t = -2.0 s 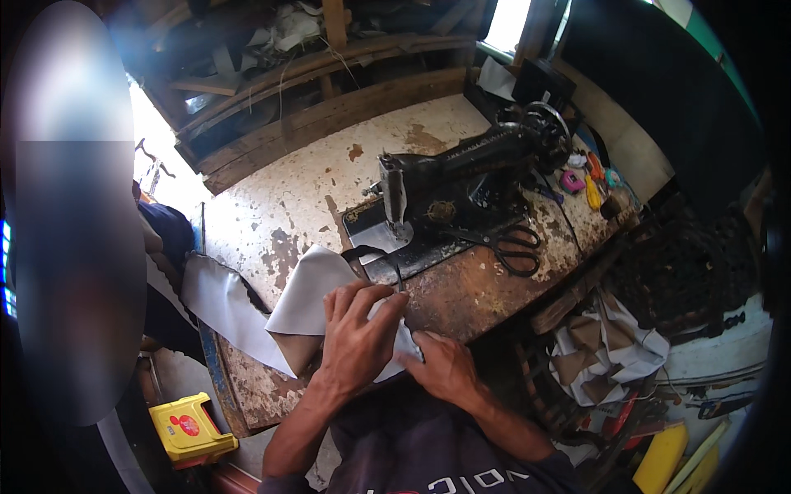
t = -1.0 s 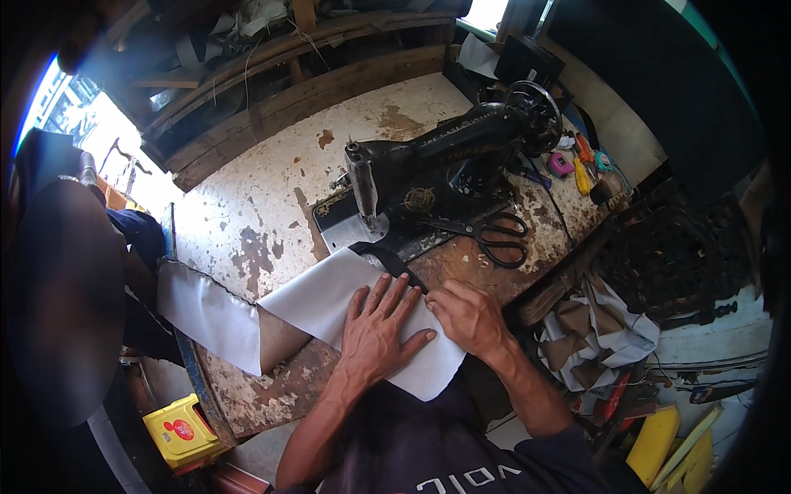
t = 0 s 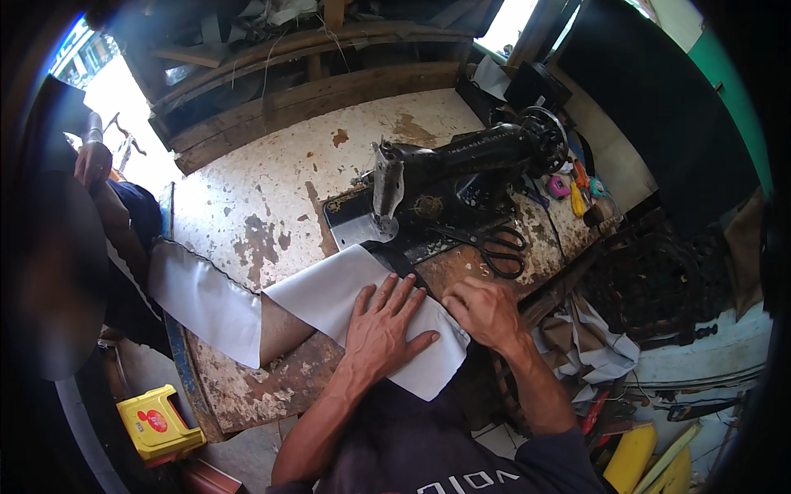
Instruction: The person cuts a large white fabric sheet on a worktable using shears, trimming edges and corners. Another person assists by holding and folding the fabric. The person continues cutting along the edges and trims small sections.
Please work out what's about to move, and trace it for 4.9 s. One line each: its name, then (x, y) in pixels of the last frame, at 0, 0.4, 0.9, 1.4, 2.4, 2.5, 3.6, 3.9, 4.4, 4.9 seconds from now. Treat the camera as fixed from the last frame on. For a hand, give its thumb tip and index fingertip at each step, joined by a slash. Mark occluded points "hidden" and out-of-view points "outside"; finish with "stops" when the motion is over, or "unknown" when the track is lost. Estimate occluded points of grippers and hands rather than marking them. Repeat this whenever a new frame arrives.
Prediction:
white fabric sheet with brown backing: (319, 300) (320, 299) (320, 300) (321, 298) (321, 302) (322, 301) (323, 299) (324, 300) (326, 300) (337, 298)
large black-handled shears: (480, 243) (480, 243) (480, 243) (480, 243) (480, 243) (480, 243) (480, 243) (480, 243) (500, 331) (471, 391)
black fabric strap: (394, 258) (394, 258) (394, 258) (394, 258) (394, 258) (394, 258) (394, 258) (394, 258) (394, 258) (401, 276)
left hand: (434, 335)/(420, 289) (436, 336)/(422, 290) (438, 335)/(424, 289) (437, 334)/(424, 287) (434, 337)/(423, 291) (431, 336)/(422, 291) (444, 341)/(451, 329) (440, 342)/(447, 332) (430, 351)/(445, 341) (430, 347)/(441, 337)
right hand: (448, 297)/(451, 293) (442, 298)/(447, 295) (443, 298)/(446, 293) (443, 309)/(447, 303) (474, 293)/(473, 280) (476, 291)/(473, 276) (495, 271)/(494, 243) (500, 261)/(489, 230) (502, 362)/(500, 339) (494, 406)/(466, 421)

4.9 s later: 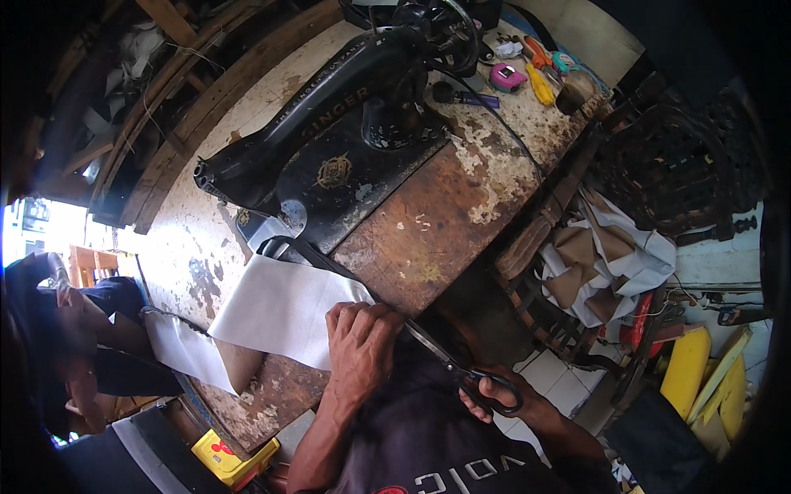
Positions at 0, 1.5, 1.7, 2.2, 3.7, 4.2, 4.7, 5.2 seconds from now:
large black-handled shears: (455, 368) (451, 357) (454, 353) (455, 346) (412, 315) (430, 310) (438, 356) (438, 355)
black fabric strap: (328, 266) (325, 263) (324, 264) (325, 264) (334, 269) (335, 263) (342, 251) (340, 252)
left hand: (391, 330)/(398, 317) (381, 336)/(391, 321) (383, 336)/(391, 322) (383, 336)/(391, 322) (387, 342)/(376, 335) (371, 317)/(368, 319) (398, 281)/(391, 279) (399, 278)/(392, 279)
right hand: (483, 383)/(463, 396) (467, 374)/(462, 377) (465, 371)/(462, 369) (476, 350)/(468, 366) (392, 348)/(405, 321) (414, 336)/(432, 319) (439, 382)/(433, 381) (446, 375)/(432, 384)

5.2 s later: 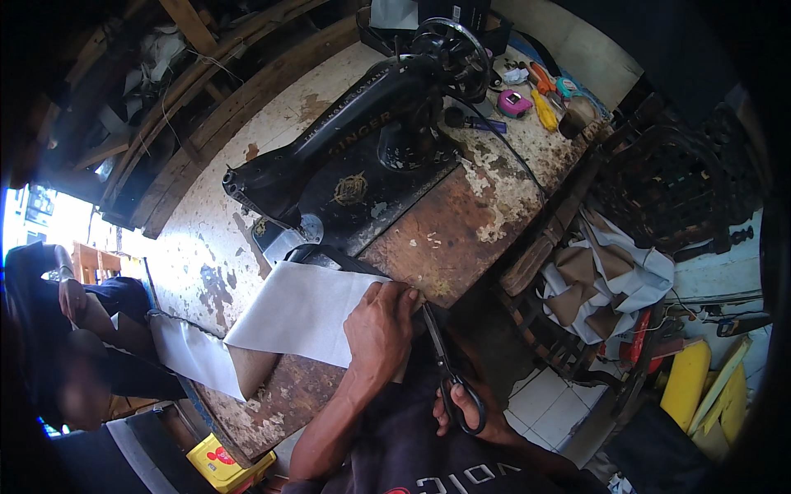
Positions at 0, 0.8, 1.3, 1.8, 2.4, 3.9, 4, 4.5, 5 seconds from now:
large black-handled shears: (445, 367) (444, 344) (462, 308) (477, 321) (449, 347) (486, 280) (483, 279) (447, 357) (446, 353)
black fabric strap: (353, 266) (348, 272) (363, 273) (369, 266) (362, 260) (379, 279) (376, 271) (355, 260) (354, 260)
left hand: (409, 292)/(402, 293) (406, 302)/(400, 302) (419, 332)/(406, 330) (410, 291)/(404, 288) (414, 267)/(407, 266) (382, 291)/(379, 295) (391, 282)/(388, 283) (403, 264)/(395, 266) (403, 266)/(394, 268)
right hand: (452, 386)/(437, 395) (453, 360)/(433, 368) (425, 340)/(449, 320) (455, 348)/(468, 335) (463, 359)/(439, 373) (450, 301)/(474, 290) (453, 296)/(477, 289) (450, 376)/(436, 378) (455, 370)/(432, 373)

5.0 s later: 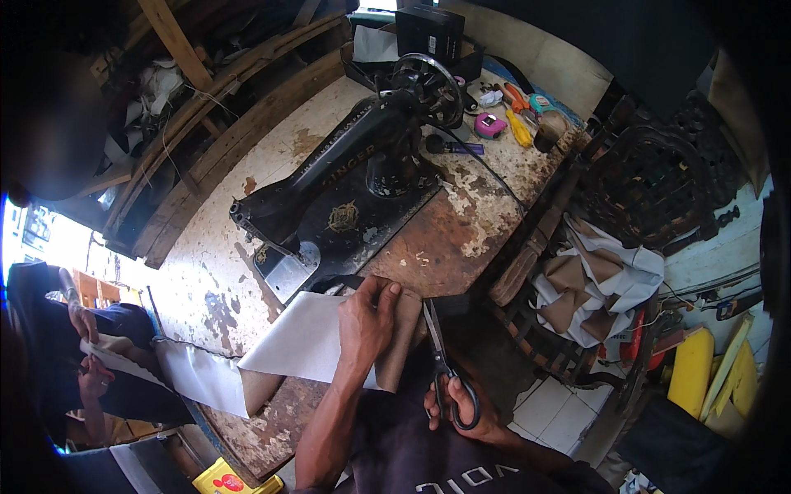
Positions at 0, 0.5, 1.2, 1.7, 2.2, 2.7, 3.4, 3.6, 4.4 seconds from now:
white fabric sheet with brown backing: (294, 346) (293, 347) (290, 351) (294, 351) (295, 351) (293, 359) (274, 369) (257, 374) (218, 422)
large black-handled shears: (442, 364) (446, 336) (445, 290) (442, 349) (434, 356) (426, 341) (426, 298) (422, 270) (431, 238)
black fabric strap: (350, 282) (359, 286) (378, 293) (415, 302) (433, 302) (422, 274) (382, 297) (385, 297) (377, 310)
left hand: (395, 284)/(388, 287) (392, 300)/(389, 301) (351, 306)/(357, 312) (371, 267)/(376, 278) (367, 266)/(372, 278) (372, 271)/(371, 287) (279, 305)/(293, 307) (232, 327)/(244, 329) (176, 427)/(171, 415)
right hand: (452, 379)/(430, 385) (462, 340)/(438, 355) (444, 311)/(461, 289) (445, 368)/(441, 364) (448, 366)/(427, 378) (449, 344)/(426, 364) (422, 315)/(441, 296) (436, 294)/(455, 271) (427, 335)/(399, 341)

